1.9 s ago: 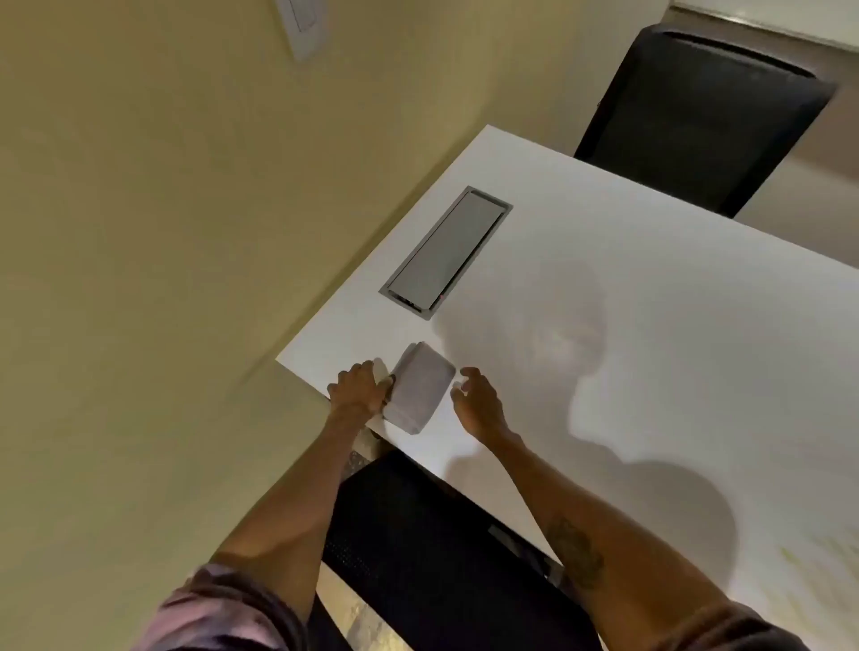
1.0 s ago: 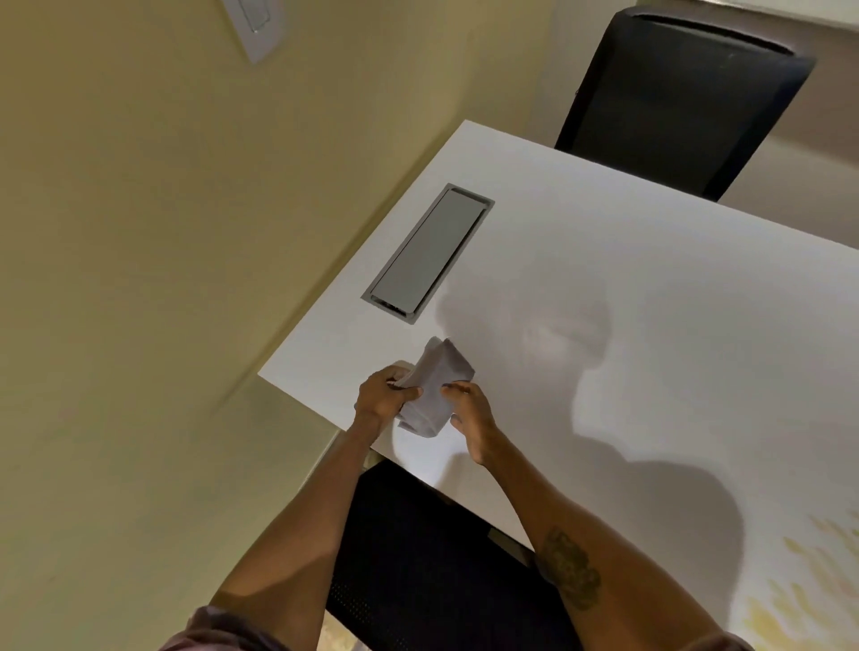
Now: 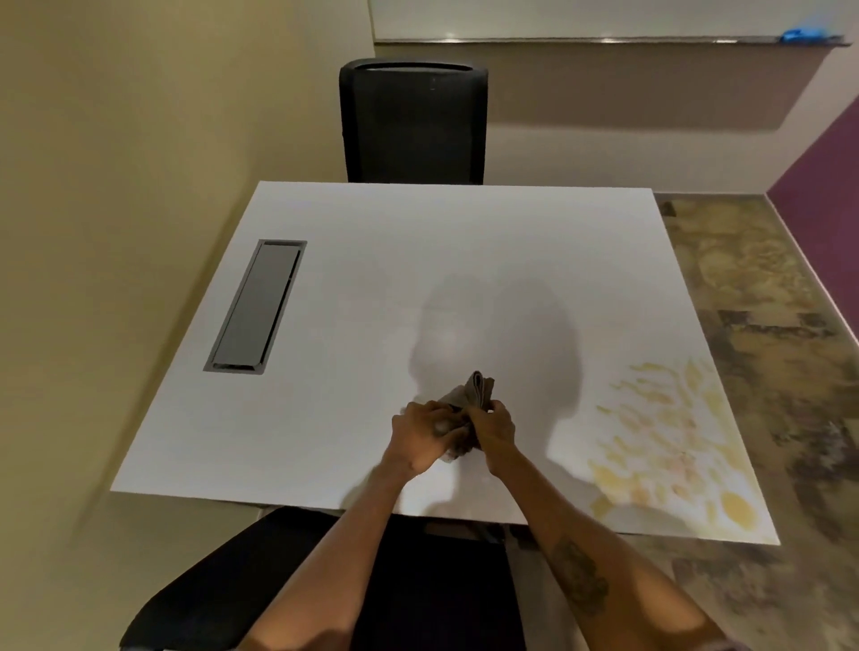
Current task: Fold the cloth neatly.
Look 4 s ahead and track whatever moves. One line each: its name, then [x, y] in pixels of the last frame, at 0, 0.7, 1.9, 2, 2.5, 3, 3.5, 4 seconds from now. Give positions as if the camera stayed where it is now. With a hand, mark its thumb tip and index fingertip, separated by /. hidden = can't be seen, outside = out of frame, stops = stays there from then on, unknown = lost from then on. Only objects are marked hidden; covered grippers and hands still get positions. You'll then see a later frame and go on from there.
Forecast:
gray cloth: [464, 413] [456, 421] [465, 426] [466, 426] [478, 419] [453, 422] [465, 403] [513, 426]
left hand: [466, 427]/[462, 423] [418, 423]/[408, 409] [417, 440]/[411, 435] [418, 441]/[409, 429] [443, 407]/[456, 411] [427, 400]/[458, 401] [419, 383]/[453, 386] [500, 395]/[508, 404]
right hand: [467, 408]/[476, 409] [482, 401]/[488, 406] [494, 420]/[505, 418] [490, 425]/[501, 424] [483, 409]/[486, 398] [448, 415]/[448, 393] [470, 387]/[481, 372] [519, 411]/[517, 412]

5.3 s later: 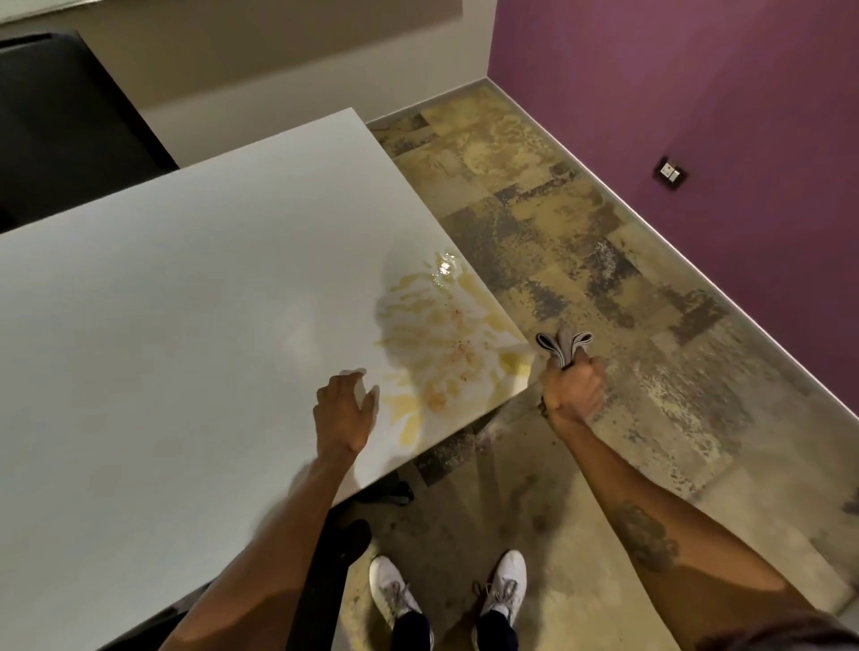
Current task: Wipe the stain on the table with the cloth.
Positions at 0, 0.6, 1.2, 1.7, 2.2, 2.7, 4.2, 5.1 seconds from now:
gray cloth: [562, 357] [520, 359] [515, 358] [505, 348] [464, 276] [440, 252] [469, 349] [451, 329]
left hand: [371, 392]/[363, 376] [353, 374]/[331, 356] [357, 356]/[337, 339] [359, 359]/[336, 338] [360, 358]/[336, 338] [358, 359]/[336, 339] [358, 359]/[337, 342] [346, 379]/[332, 355]
right hand: [552, 359]/[572, 360] [495, 346]/[537, 339] [508, 337]/[524, 345] [500, 332]/[511, 340] [455, 260]/[463, 265] [426, 240]/[441, 241] [447, 353]/[440, 324] [431, 311]/[456, 301]

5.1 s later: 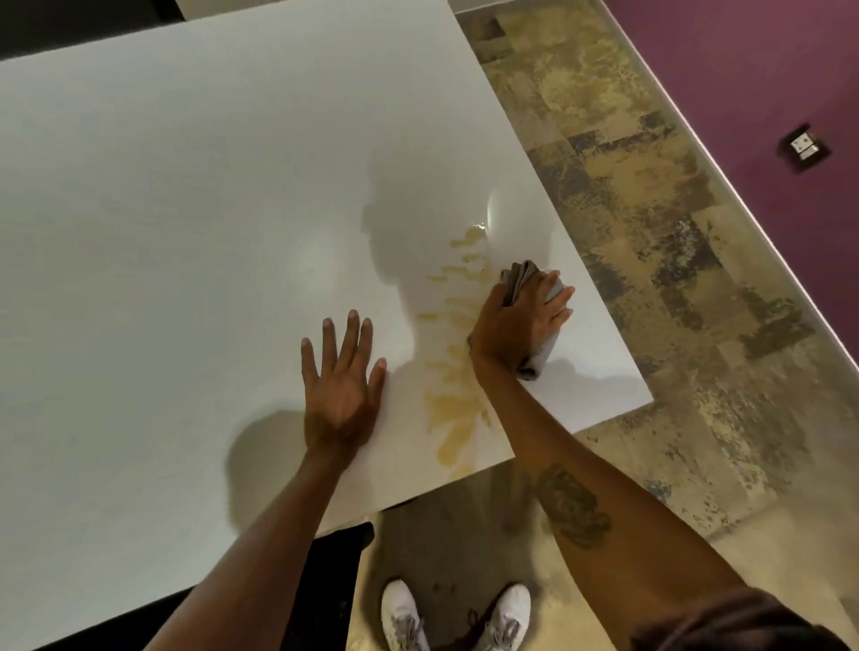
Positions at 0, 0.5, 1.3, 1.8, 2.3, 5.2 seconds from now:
gray cloth: [529, 315] [482, 217] [490, 361] [471, 426] [456, 338] [535, 433]
left hand: [377, 361]/[362, 322] [373, 360]/[360, 322] [372, 360]/[355, 325] [356, 382]/[343, 344] [357, 381]/[345, 342] [420, 342]/[392, 312]
right hand: [507, 285]/[543, 276] [453, 199]/[479, 173] [452, 373]/[443, 332] [442, 410]/[473, 377] [430, 307]/[469, 294] [516, 471]/[497, 471]

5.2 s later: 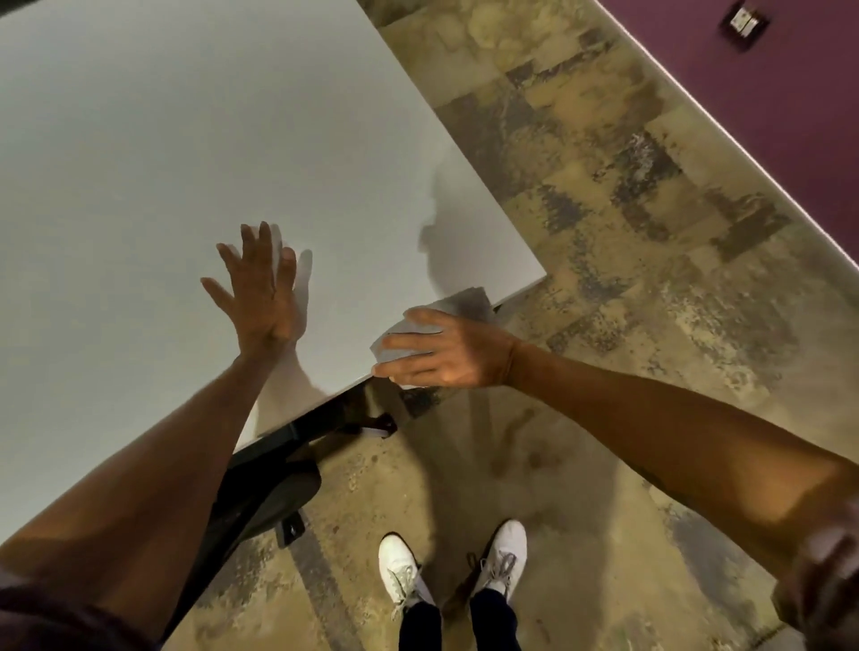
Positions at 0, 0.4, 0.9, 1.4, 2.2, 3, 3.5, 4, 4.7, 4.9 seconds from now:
gray cloth: [432, 330] [527, 288] [616, 259] [546, 238] [476, 133] [412, 28] [372, 49] [377, 126] [366, 283] [332, 324]
left hand: [288, 252]/[266, 233] [304, 260]/[282, 237] [311, 251]/[281, 233] [314, 249]/[281, 232] [316, 249]/[278, 230] [318, 252]/[280, 229] [316, 247]/[279, 228] [316, 249]/[281, 231] [264, 254]/[252, 231] [247, 269]/[248, 249]
right hand: [416, 370]/[400, 375] [511, 310]/[484, 315] [618, 227]/[614, 204] [551, 206]/[555, 213] [485, 116]/[496, 113] [419, 8]/[416, 7] [361, 34]/[352, 28] [367, 119]/[354, 114] [358, 276]/[353, 254] [319, 318]/[316, 294]

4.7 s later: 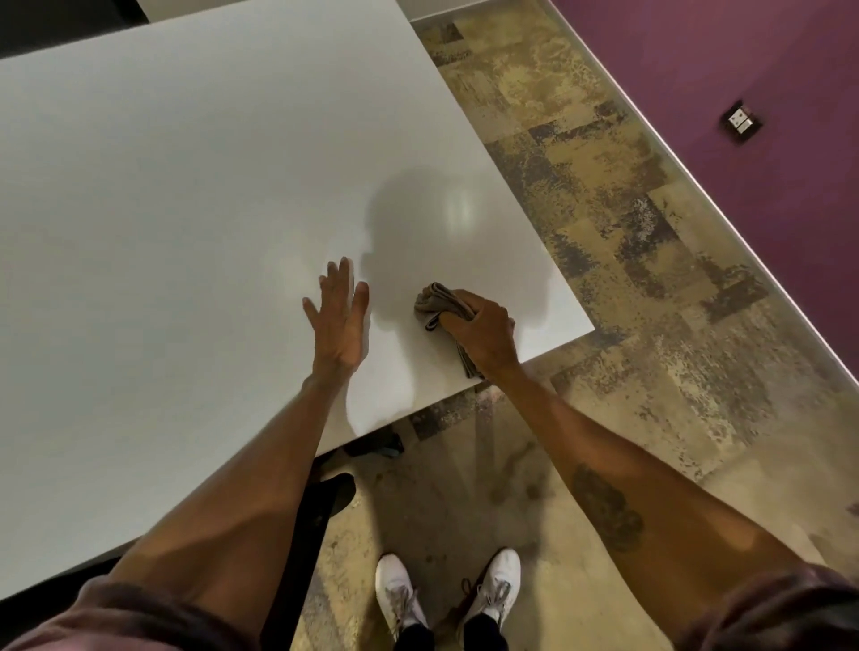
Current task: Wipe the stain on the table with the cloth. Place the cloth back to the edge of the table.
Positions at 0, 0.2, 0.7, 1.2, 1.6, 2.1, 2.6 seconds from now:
gray cloth: [447, 322] [420, 356] [312, 411] [112, 429] outside outside outside
left hand: [358, 287]/[344, 264] [348, 300]/[341, 280] [224, 364]/[223, 342] [110, 481]/[78, 443] outside outside outside
right hand: [442, 316]/[437, 296] [410, 350]/[406, 329] [310, 389]/[314, 367] [105, 395]/[143, 370] outside/[30, 384] outside outside

